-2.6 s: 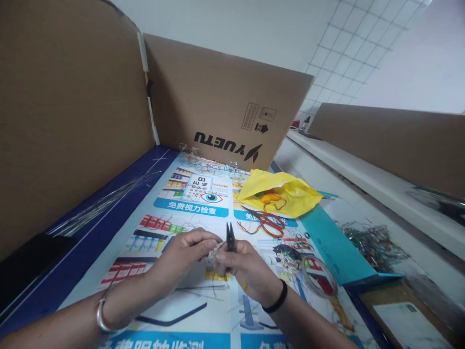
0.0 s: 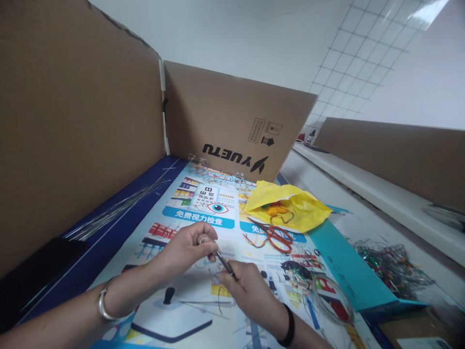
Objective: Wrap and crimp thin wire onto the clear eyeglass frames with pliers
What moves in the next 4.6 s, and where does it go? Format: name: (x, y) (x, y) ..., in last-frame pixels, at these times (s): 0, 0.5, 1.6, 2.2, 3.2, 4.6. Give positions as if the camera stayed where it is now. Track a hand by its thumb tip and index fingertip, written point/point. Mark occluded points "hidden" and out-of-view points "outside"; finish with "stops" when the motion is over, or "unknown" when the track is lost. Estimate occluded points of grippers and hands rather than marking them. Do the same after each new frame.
yellow-handled needle-nose pliers: (230, 269) (235, 260) (228, 264) (227, 265) (226, 269) (228, 265)
left hand: (220, 244)/(215, 243) (217, 237)/(216, 246) (215, 241)/(215, 252) (212, 242)/(215, 245) (212, 249)/(223, 253) (210, 249)/(220, 252)
right hand: (219, 273)/(226, 286) (225, 261)/(225, 275) (221, 269)/(220, 287) (219, 266)/(219, 286) (217, 273)/(219, 294) (219, 267)/(223, 286)

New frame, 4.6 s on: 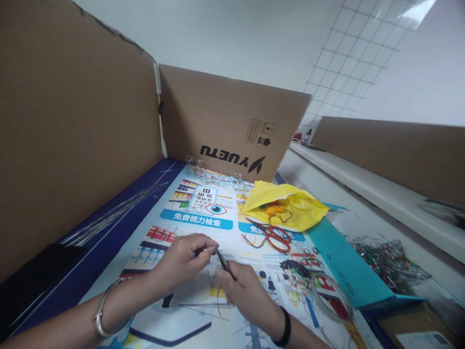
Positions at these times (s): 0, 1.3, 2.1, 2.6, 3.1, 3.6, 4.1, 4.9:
yellow-handled needle-nose pliers: (226, 267) (236, 263) (233, 260) (234, 259) (230, 265) (229, 265) (237, 266) (222, 242)
thin silver wire frame: (211, 250) (203, 254) (217, 252) (218, 255) (218, 265) (215, 272) (223, 273) (205, 249)
left hand: (208, 251)/(218, 254) (193, 249)/(194, 258) (217, 246)/(216, 253) (215, 253)/(215, 260) (221, 262)/(219, 273) (218, 268)/(216, 277) (218, 277)/(223, 279) (199, 234)/(201, 230)
right hand: (217, 269)/(222, 288) (229, 265)/(236, 269) (225, 263)/(233, 269) (225, 260)/(231, 271) (224, 266)/(228, 272) (222, 271)/(229, 276) (225, 268)/(234, 273) (218, 245)/(226, 244)

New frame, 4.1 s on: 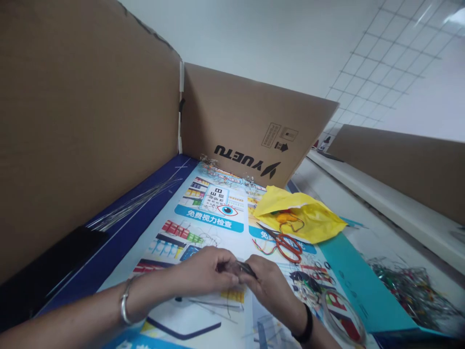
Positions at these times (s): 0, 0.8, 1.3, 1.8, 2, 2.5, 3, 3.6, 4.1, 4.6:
yellow-handled needle-nose pliers: (249, 270) (234, 244) (231, 247) (231, 246) (231, 246) (232, 244) (232, 245) (233, 245) (231, 246) (230, 248)
thin silver wire frame: (236, 276) (217, 249) (215, 254) (214, 257) (213, 257) (215, 257) (216, 258) (215, 258) (214, 261) (213, 262)
left hand: (233, 280)/(237, 283) (212, 234)/(214, 230) (214, 234)/(208, 240) (210, 234)/(202, 238) (208, 232)/(202, 237) (218, 237)/(213, 240) (219, 236)/(216, 240) (218, 237)/(212, 239) (214, 248)/(214, 244) (209, 248)/(213, 244)
right hand: (237, 272)/(245, 277) (230, 246)/(237, 247) (227, 249)/(235, 248) (227, 249)/(235, 249) (228, 251)/(235, 249) (230, 248)/(237, 247) (230, 248)/(237, 248) (231, 248)/(236, 249) (230, 248)/(236, 249) (229, 251)/(234, 251)

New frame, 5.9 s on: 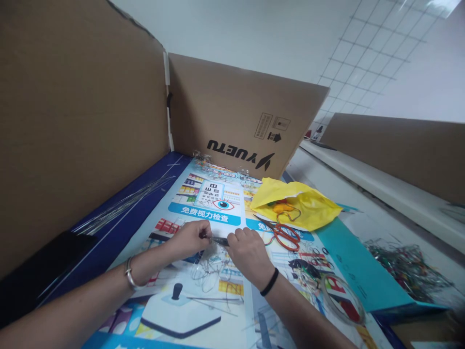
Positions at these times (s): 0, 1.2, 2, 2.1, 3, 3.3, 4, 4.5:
right hand: (228, 245)/(232, 243) (228, 242)/(234, 240) (236, 238)/(237, 243) (237, 239)/(237, 244) (236, 242)/(236, 244) (235, 242)/(235, 244) (234, 245)/(235, 245) (231, 247)/(236, 245)

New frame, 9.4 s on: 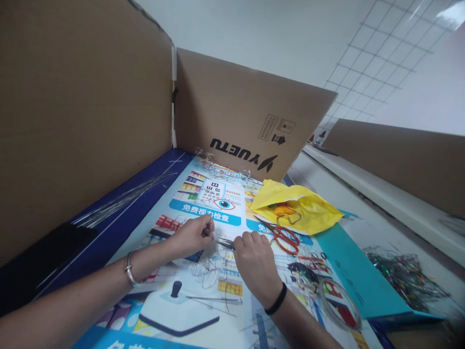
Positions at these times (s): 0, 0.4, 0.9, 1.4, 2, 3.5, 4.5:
thin silver wire frame: (209, 259) (209, 261) (207, 262) (207, 265) (208, 264) (202, 273) (206, 267)
left hand: (209, 237)/(212, 235) (211, 238)/(212, 236) (205, 243)/(211, 238) (206, 246)/(211, 237) (208, 245)/(211, 236) (203, 251)/(211, 243) (210, 246)/(212, 236)

